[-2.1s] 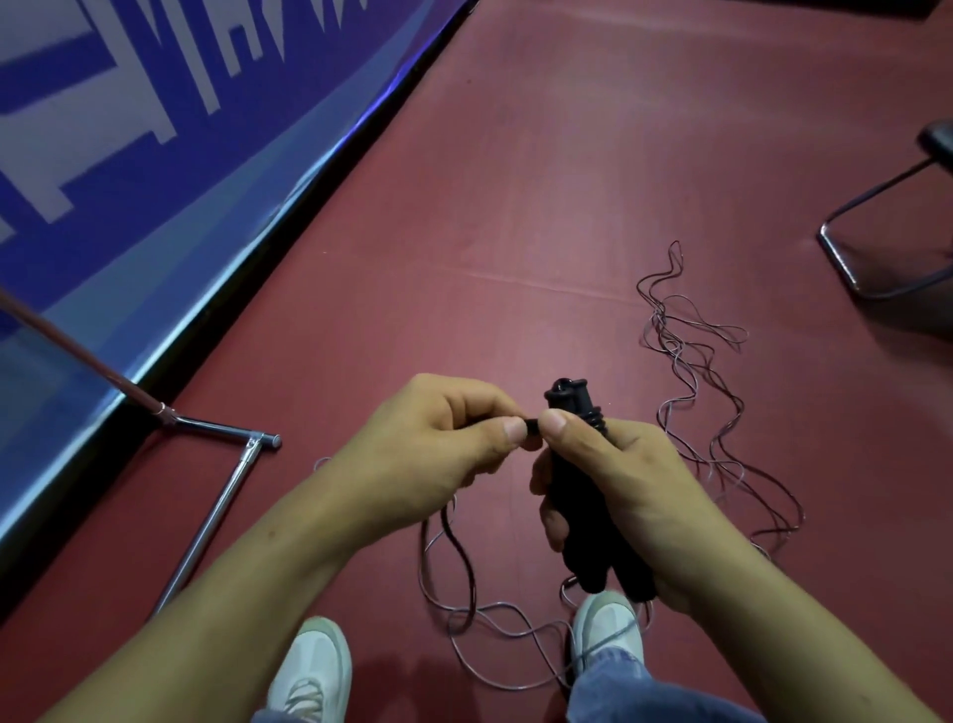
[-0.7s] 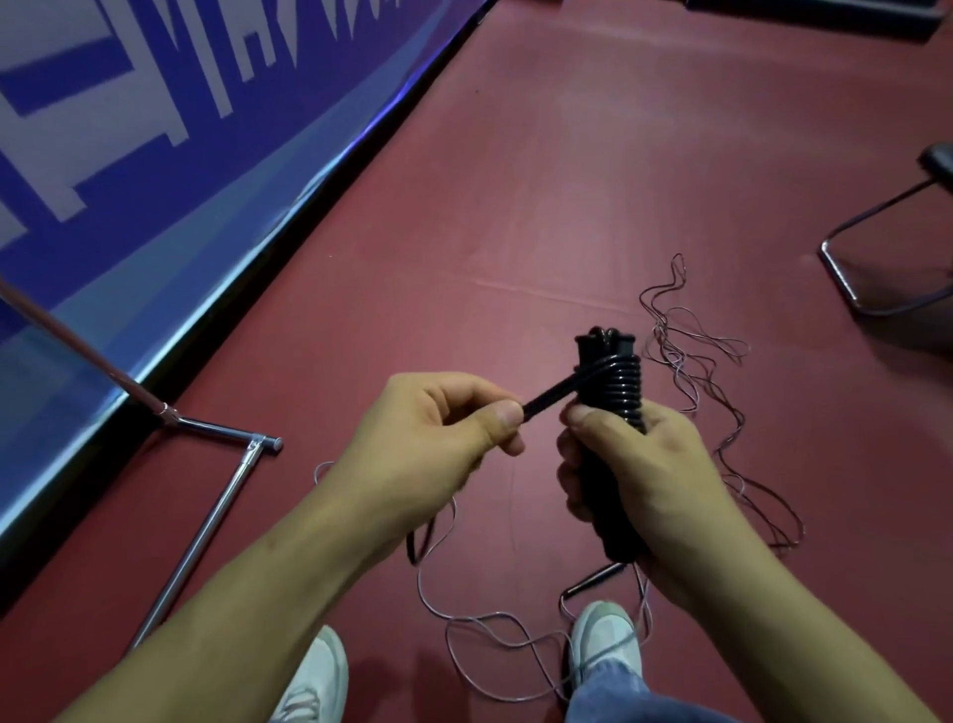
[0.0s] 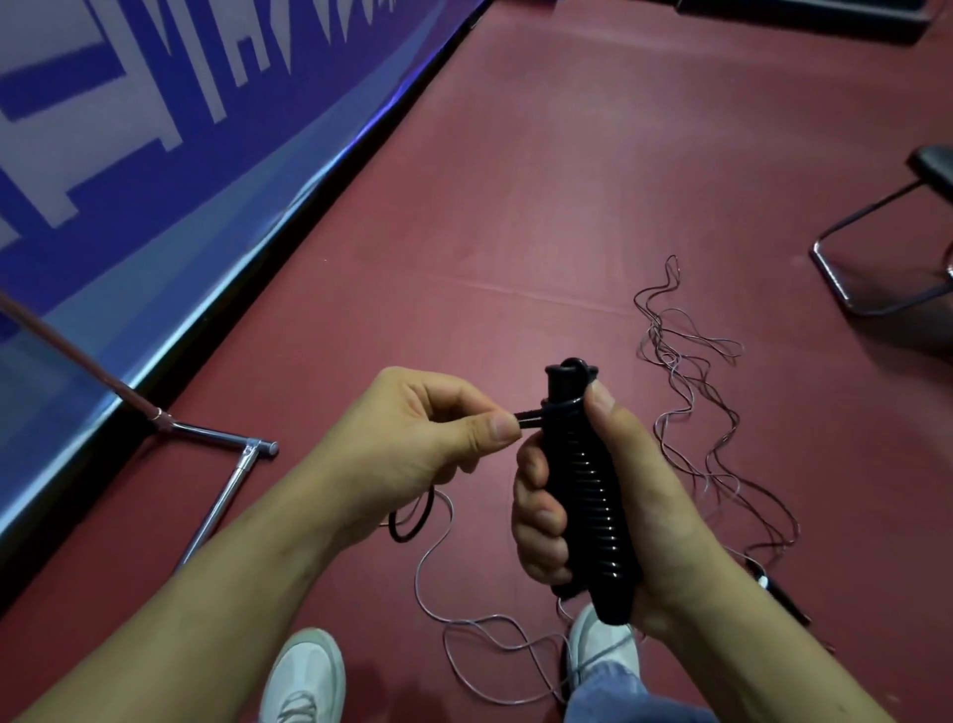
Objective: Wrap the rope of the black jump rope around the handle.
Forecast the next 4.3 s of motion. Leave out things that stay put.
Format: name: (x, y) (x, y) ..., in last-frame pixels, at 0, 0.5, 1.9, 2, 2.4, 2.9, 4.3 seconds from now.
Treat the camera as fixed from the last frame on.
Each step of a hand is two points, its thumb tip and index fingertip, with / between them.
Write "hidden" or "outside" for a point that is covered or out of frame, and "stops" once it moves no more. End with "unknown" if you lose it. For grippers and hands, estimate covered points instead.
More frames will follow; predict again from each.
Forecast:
black jump rope: (587, 489) (580, 549) (545, 518) (539, 511) (527, 503) (577, 481) (564, 510)
left hand: (520, 428)/(510, 439) (526, 478)/(596, 409) (513, 432)/(541, 377) (506, 426)/(530, 384) (520, 411)/(529, 405) (492, 406)/(532, 397) (482, 424)/(488, 431)
right hand: (596, 384)/(536, 476) (557, 433)/(520, 587) (507, 484)/(480, 416) (503, 465)/(455, 415) (501, 428)/(489, 477) (581, 362)/(517, 448) (549, 395)/(513, 483)

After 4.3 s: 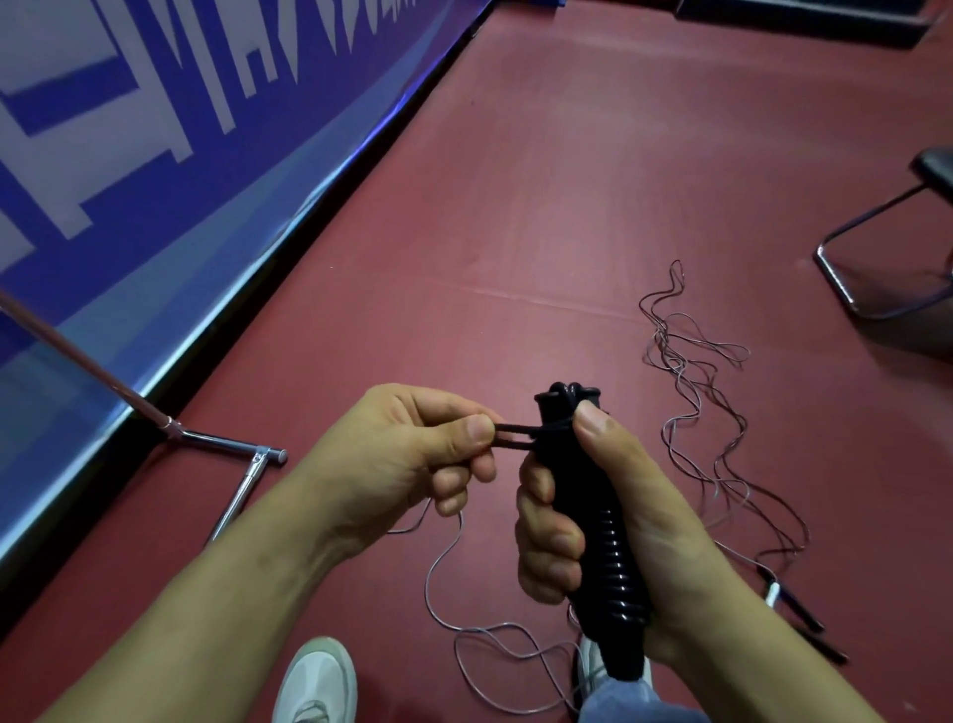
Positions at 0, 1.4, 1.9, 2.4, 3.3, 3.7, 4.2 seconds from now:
black jump rope: (593, 522) (564, 537) (577, 563) (577, 555) (550, 504) (555, 507) (558, 507)
left hand: (506, 435)/(512, 443) (492, 472)/(512, 462) (523, 516)/(526, 461) (520, 482)/(504, 454) (470, 377)/(496, 373) (506, 411)/(527, 394) (521, 420)/(509, 385)
right hand: (580, 409)/(541, 495) (563, 488)/(505, 531) (576, 452)/(484, 499) (549, 462)/(476, 521) (526, 428)/(522, 439) (529, 430)/(524, 438) (535, 440)/(509, 434)

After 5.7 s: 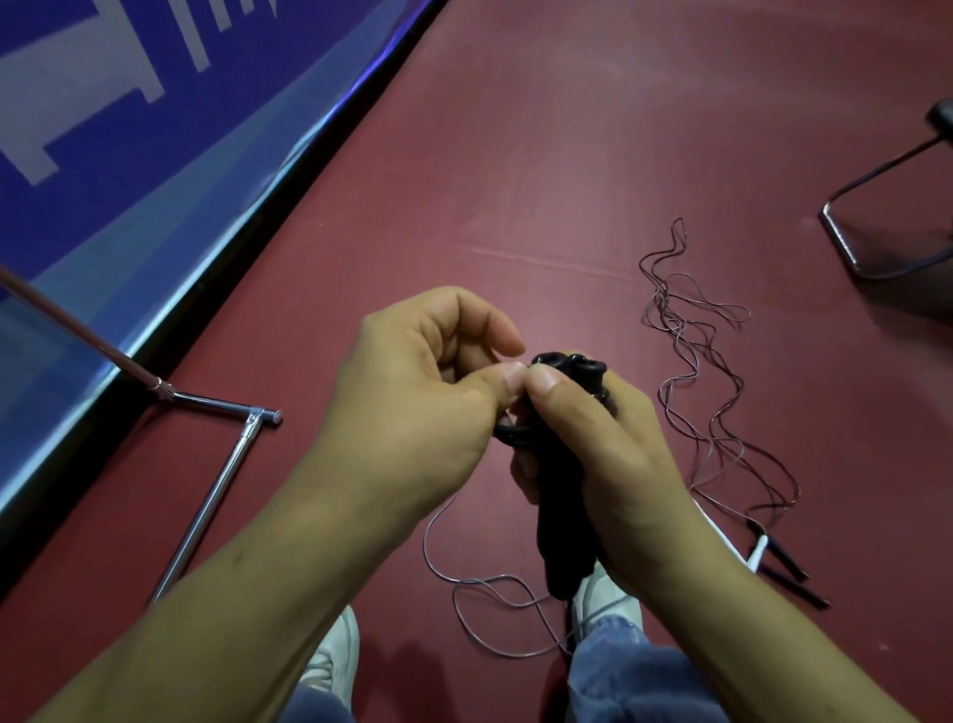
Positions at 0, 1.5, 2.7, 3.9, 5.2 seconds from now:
black jump rope: (563, 477) (552, 485) (550, 514) (552, 503) (572, 485)
left hand: (526, 373)/(522, 357) (516, 372)/(510, 380) (534, 416)/(514, 403) (505, 408)/(539, 371) (538, 390)/(528, 364)
right hand: (529, 376)/(516, 406) (532, 386)/(494, 406) (523, 422)/(504, 425) (516, 402)/(479, 391) (550, 382)/(516, 406)

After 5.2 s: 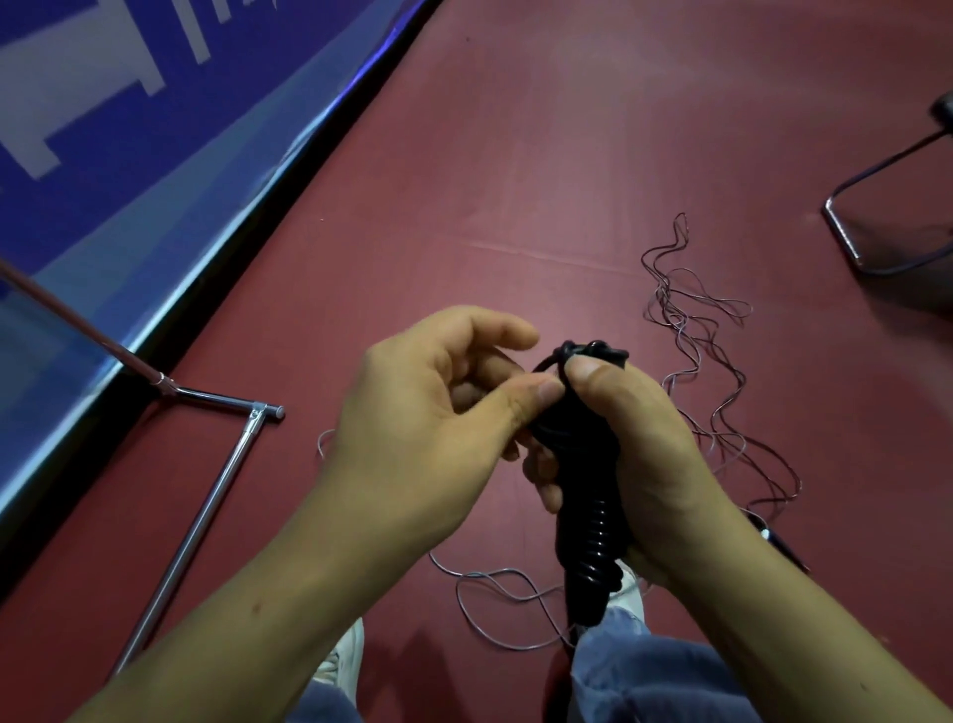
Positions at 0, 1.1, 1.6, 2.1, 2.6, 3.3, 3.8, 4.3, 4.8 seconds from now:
black jump rope: (587, 477) (589, 492) (597, 494) (581, 488) (585, 537) (571, 514) (565, 504) (548, 526) (509, 523)
left hand: (551, 382)/(542, 356) (543, 367)/(551, 370) (563, 380)/(534, 380) (536, 371)/(533, 379) (559, 390)/(557, 394) (520, 291)/(508, 335) (458, 285)/(481, 345) (514, 332)/(445, 381) (434, 304)/(380, 347)
right hand: (564, 374)/(530, 398) (562, 377)/(508, 412) (559, 383)/(515, 424) (540, 375)/(508, 412) (506, 421)/(511, 463) (476, 454)/(520, 481) (528, 430)/(471, 438) (472, 457)/(462, 463) (446, 432)/(449, 465)

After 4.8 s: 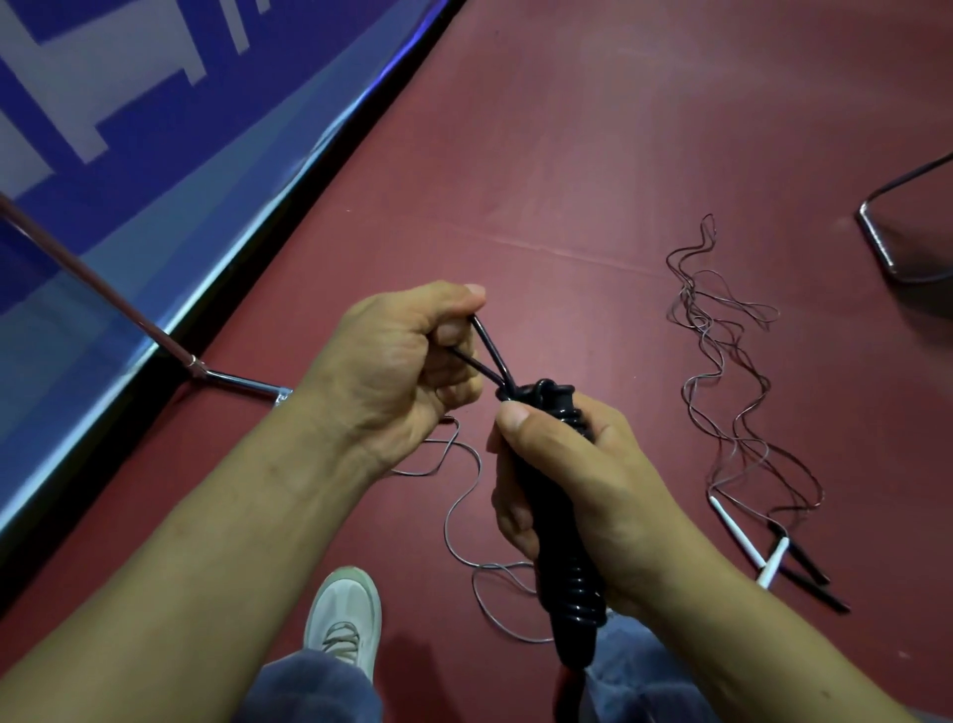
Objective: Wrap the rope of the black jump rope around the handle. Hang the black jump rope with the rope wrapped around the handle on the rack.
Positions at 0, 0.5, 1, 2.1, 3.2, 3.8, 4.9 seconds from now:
black jump rope: (557, 510) (530, 498) (534, 496) (3, 495) hidden hidden hidden
left hand: (483, 296)/(435, 334) (500, 287)/(452, 331) (524, 276)/(510, 330) unknown
right hand: (499, 419)/(500, 451) (501, 427)/(459, 431) (486, 390)/(456, 410) unknown

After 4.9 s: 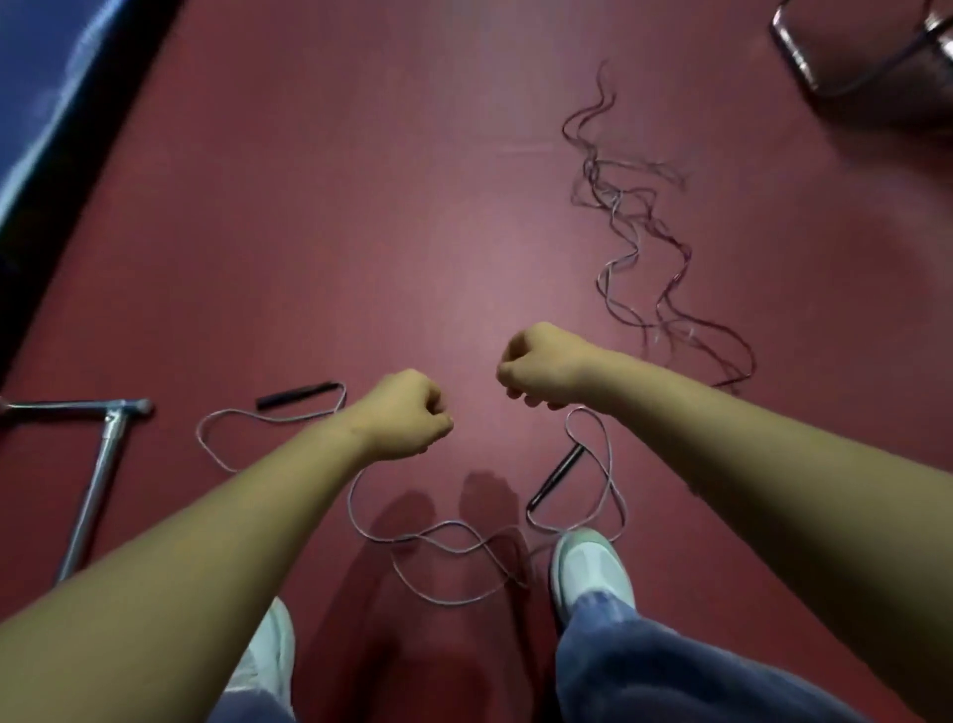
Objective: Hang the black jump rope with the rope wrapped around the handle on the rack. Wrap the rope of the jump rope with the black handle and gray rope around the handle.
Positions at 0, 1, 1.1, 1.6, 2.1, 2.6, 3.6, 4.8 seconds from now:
gray jump rope with black handles: (424, 529) (395, 551) (396, 549) (459, 533) (453, 428) (194, 417) outside (286, 459)
left hand: (439, 420)/(426, 437) (343, 429)/(327, 433) (354, 433)/(340, 435) (466, 454)/(475, 441) (462, 404)/(466, 403) (194, 333)/(186, 360) (120, 433)/(232, 463) (266, 632)/outside
right hand: (510, 375)/(505, 387) (485, 469)/(481, 459) (495, 474)/(490, 463) (543, 490)/(537, 476) (474, 413)/(476, 418) (337, 389)/(331, 368) (112, 138)/(98, 154) (268, 149)/(244, 138)

